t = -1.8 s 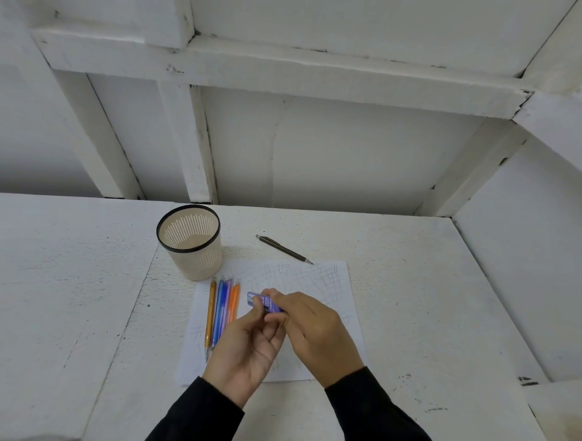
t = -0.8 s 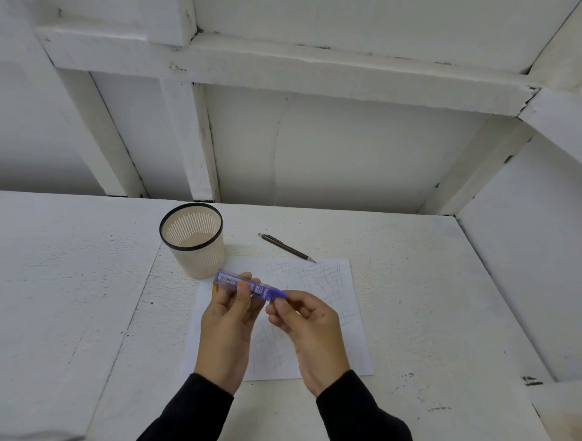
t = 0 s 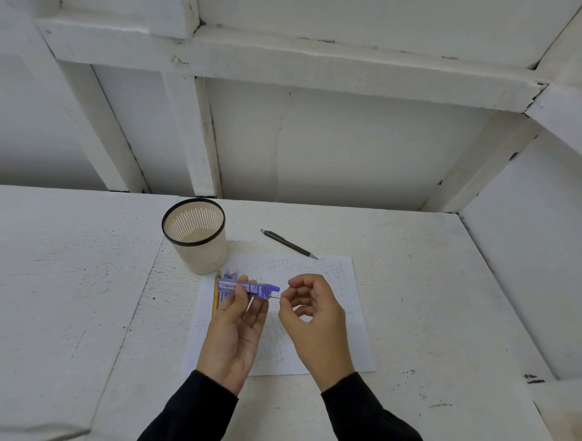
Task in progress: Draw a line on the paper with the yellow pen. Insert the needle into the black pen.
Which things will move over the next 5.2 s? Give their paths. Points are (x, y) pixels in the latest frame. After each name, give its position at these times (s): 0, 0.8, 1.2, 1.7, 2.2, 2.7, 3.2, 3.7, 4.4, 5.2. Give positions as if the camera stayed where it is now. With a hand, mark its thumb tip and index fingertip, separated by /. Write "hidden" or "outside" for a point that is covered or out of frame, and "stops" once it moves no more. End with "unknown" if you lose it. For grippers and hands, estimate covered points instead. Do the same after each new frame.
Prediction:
purple lead refill case: (247, 288) (247, 288) (242, 289) (265, 295) (266, 312) (252, 315) (252, 319) (252, 324) stops
black mechanical pen: (288, 244) (288, 244) (288, 244) (288, 244) (288, 244) (288, 243) (276, 245) (247, 287) (234, 302) (243, 309)
thin pencil lead (needle): (275, 297) (283, 295) (304, 295) (302, 301) (301, 307) (299, 313) (299, 313) (299, 313) (299, 313) hidden
small pen end cap: (263, 231) (263, 231) (263, 231) (263, 231) (263, 231) (263, 231) (258, 217) (263, 265) (267, 288) (273, 315)
tiny pen eraser plug: hidden hidden hidden hidden hidden hidden hidden hidden (257, 288) (267, 298)
left hand: (242, 285)/(250, 275) (243, 287)/(248, 276) (238, 289)/(246, 281) (259, 291)/(266, 285) (275, 311)/(263, 304) (261, 310)/(259, 292) (262, 286)/(262, 274) (257, 285)/(265, 279) (245, 303)/(247, 294) (252, 314)/(256, 298)
right hand: (280, 302)/(287, 285) (295, 299)/(306, 280) (317, 300)/(327, 289) (279, 299)/(281, 269) (274, 280)/(265, 274) (301, 246)/(308, 236) (291, 264)/(287, 262) (279, 273)/(276, 265) (325, 249)/(320, 250) (271, 294)/(268, 295)

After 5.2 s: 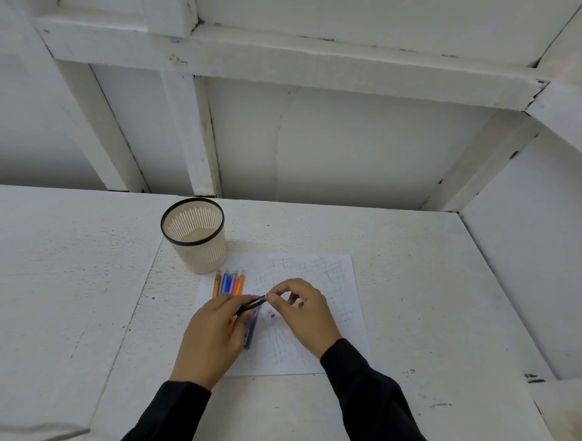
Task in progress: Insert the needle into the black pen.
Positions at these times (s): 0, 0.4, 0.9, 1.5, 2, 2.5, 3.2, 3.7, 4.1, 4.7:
tiny pen eraser plug: (266, 297) (269, 322) (269, 322) (269, 322) (269, 322) (269, 322) (272, 299) (273, 283) (271, 288) (271, 297)
left hand: (251, 314)/(255, 298) (247, 313)/(248, 296) (252, 308)/(257, 295) (271, 307)/(281, 293) (271, 305)/(283, 294) (269, 306)/(277, 294) (250, 302)/(256, 285) (256, 303)/(263, 288) (256, 307)/(263, 290) (256, 309)/(265, 294)
right hand: (270, 294)/(267, 295) (273, 309)/(273, 310) (291, 309)/(293, 308) (285, 274)/(280, 271) (285, 275)/(279, 272) (279, 280)/(274, 279) (264, 332)/(272, 326) (276, 289)/(277, 286) (273, 291)/(278, 279) (275, 293)/(270, 269)

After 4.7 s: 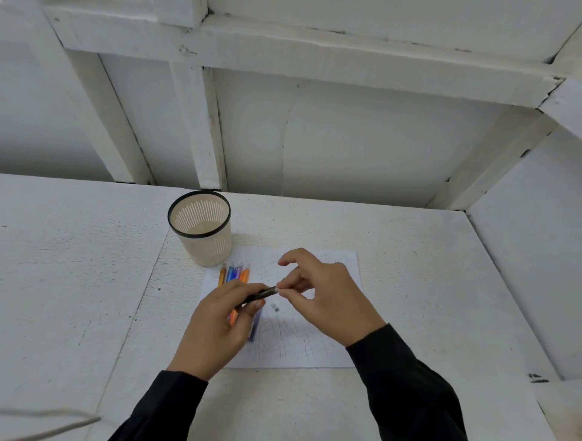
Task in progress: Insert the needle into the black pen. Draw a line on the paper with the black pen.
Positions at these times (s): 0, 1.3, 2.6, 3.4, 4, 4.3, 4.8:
black mechanical pen: (247, 299) (248, 299) (223, 293) (223, 294) (227, 294) (244, 298) (305, 275)
small pen end cap: (275, 307) (278, 283) (173, 281) (176, 286) (188, 263) (234, 259) (317, 244)
left hand: (261, 302)/(270, 287) (260, 302)/(265, 286) (175, 266)/(201, 297) (177, 272)/(198, 298) (177, 258)/(208, 292) (260, 282)/(262, 272) (268, 294)/(262, 266)
right hand: (281, 286)/(276, 262) (282, 288)/(277, 280) (288, 289)/(265, 301) (285, 289)/(263, 298) (253, 320)/(258, 316) (244, 331)/(241, 319) (290, 296)/(291, 292)

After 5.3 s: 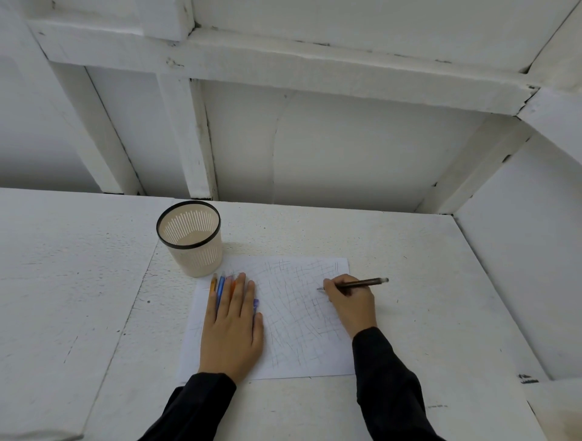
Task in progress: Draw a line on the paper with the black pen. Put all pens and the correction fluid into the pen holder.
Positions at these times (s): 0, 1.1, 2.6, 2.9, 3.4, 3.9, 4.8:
black mechanical pen: (355, 285) (352, 276) (239, 306) (240, 307) (238, 314) stops
small pen end cap: (386, 280) (382, 271) (244, 274) stops
beige pen holder with black rim: (191, 238) (191, 238) (191, 238) (191, 238) (190, 238) (224, 238) (304, 291)
left hand: (255, 312)/(246, 283) (255, 313)/(245, 282) (212, 305)/(203, 273) (211, 308)/(202, 277) (155, 241)/(146, 226) (210, 256)/(187, 228) (276, 313)/(277, 281)
right hand: (326, 281)/(326, 287) (326, 273)/(325, 280) (225, 314)/(236, 322) (221, 310)/(237, 321) (213, 238)/(220, 207) (244, 253)/(254, 216) (326, 306)/(331, 267)

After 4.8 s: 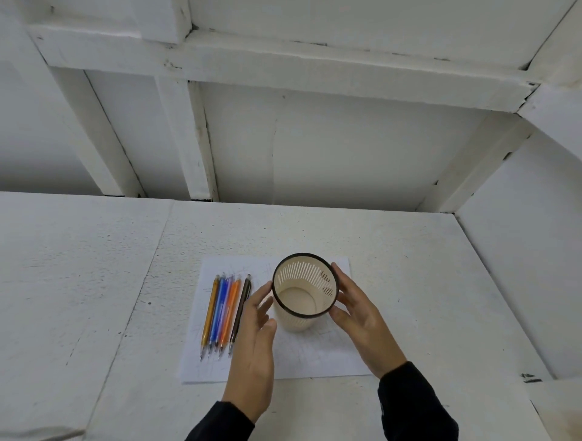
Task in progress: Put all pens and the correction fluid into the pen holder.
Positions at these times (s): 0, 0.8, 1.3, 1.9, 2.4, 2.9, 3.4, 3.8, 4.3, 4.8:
black mechanical pen: (239, 314) hidden hidden (321, 284) (307, 305) stops
yellow pen: (210, 314) (214, 298) (208, 309) (293, 281) (299, 282) (305, 282) stops
blue pen: (217, 314) (217, 314) (217, 314) (217, 314) (217, 314) (219, 312) (211, 289) (246, 247) (289, 291) (298, 281)
orange pen: (229, 315) (229, 315) (229, 315) (229, 315) (228, 333) (227, 342) (269, 301) (323, 248) (317, 287) (316, 297)
left hand: (276, 314)/(277, 281) (212, 299)/(205, 297) (204, 307)/(205, 297) (297, 290)/(300, 279) (245, 281)/(250, 266) (219, 304)/(211, 301) (212, 292)/(206, 285) (252, 250)/(244, 231) (289, 294)/(292, 284) (218, 304)/(210, 294)
right hand: (326, 306)/(330, 267) (231, 281)/(250, 268) (224, 277)/(226, 247) (329, 280)/(332, 267) (290, 279)/(290, 267) (239, 294)/(240, 279) (224, 286)/(228, 270) (335, 237)/(331, 230) (328, 283)/(326, 273) (230, 304)/(228, 290)

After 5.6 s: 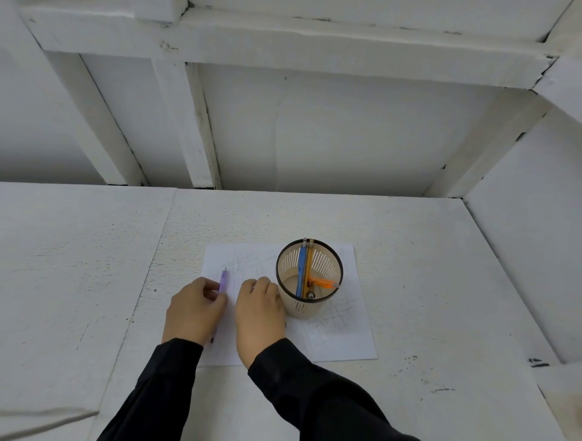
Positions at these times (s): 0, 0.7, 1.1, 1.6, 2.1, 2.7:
purple lead refill case: hidden (338, 245) (325, 280) stops
beige pen holder with black rim: (308, 276) (308, 276) (308, 276) (293, 275) (282, 275) (282, 275)
purple pen: (219, 300) (287, 251) (294, 291) stops
left hand: (224, 283)/(219, 287) (292, 261)/(290, 245) (281, 269)/(291, 247) unknown
right hand: (255, 305)/(259, 275) (330, 253)/(336, 231) (341, 267)/(339, 247) unknown

